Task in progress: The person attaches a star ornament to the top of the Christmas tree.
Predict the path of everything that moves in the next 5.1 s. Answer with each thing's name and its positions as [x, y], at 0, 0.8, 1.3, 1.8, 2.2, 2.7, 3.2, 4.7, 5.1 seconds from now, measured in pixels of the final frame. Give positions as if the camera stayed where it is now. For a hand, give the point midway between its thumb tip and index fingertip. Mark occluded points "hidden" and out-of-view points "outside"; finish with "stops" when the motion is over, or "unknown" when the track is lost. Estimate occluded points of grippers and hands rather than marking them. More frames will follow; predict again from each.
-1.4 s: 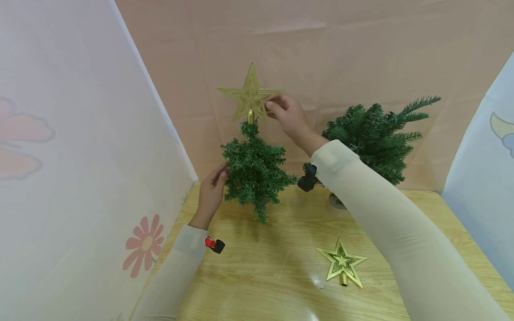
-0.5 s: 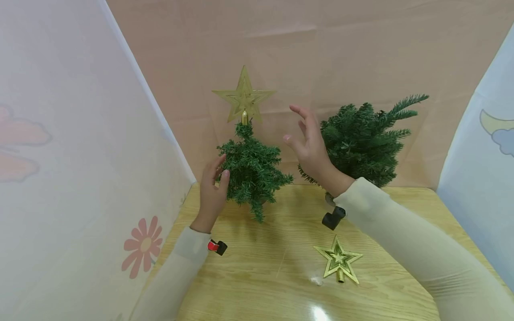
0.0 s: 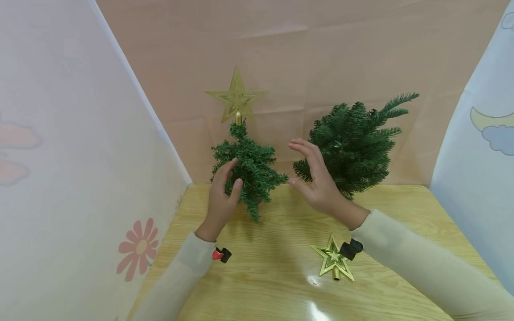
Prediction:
left hand: [242, 170] [261, 177] [281, 178] [291, 184] [297, 187] [302, 183] [308, 176] [326, 152] [332, 150]
right hand: [294, 161] [315, 198] [329, 218] [331, 232] [336, 240] [340, 245] [344, 248] [347, 259] [346, 262]

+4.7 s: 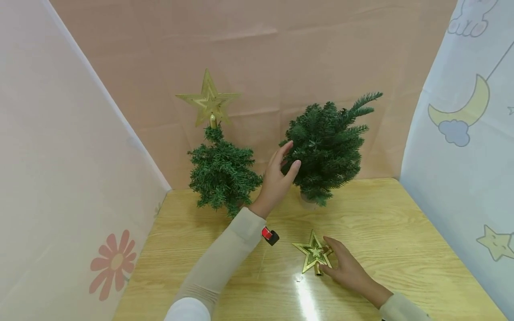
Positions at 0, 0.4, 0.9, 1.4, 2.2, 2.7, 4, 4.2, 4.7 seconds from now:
gold star tree topper: [315, 252] [315, 252] [314, 251] [314, 252] [314, 249] [316, 248] [319, 244] [319, 242] [318, 238]
right hand: [327, 254] [327, 256] [327, 257] [327, 255] [325, 256] [326, 255] [331, 247] [331, 244] [330, 238]

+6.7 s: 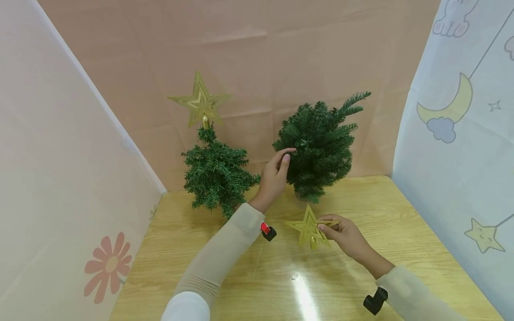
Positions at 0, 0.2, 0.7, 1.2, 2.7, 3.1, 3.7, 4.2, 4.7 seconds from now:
gold star tree topper: [310, 228] [311, 223] [316, 212] [321, 172] [313, 131] [311, 129] [314, 120] [319, 105] [320, 97]
right hand: [324, 226] [326, 220] [332, 209] [340, 173] [329, 126] [326, 122] [330, 112] [336, 98] [338, 91]

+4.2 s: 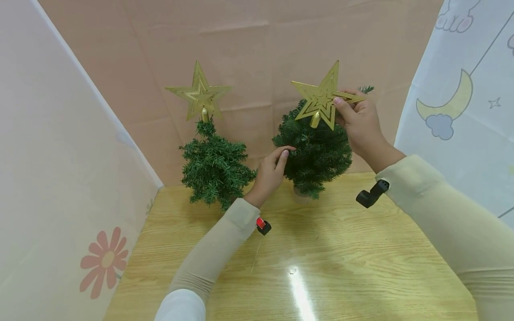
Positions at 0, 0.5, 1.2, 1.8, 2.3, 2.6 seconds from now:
gold star tree topper: [322, 99] [323, 91] [322, 84] [323, 82] [322, 86] [319, 86]
right hand: [340, 92] [342, 84] [341, 77] [341, 76] [340, 79] [338, 79]

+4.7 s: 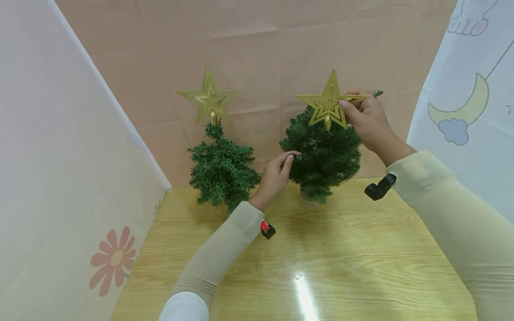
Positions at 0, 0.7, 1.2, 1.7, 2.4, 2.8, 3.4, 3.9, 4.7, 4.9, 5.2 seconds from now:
right hand: [345, 97] [344, 100] [344, 101] [342, 104] [335, 109] [340, 108] [338, 112] [341, 112] stops

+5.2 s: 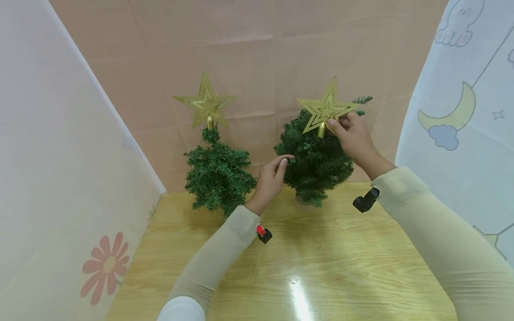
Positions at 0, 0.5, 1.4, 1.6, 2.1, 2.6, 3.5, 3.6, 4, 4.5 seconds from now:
right hand: [336, 119] [334, 116] [328, 123] stops

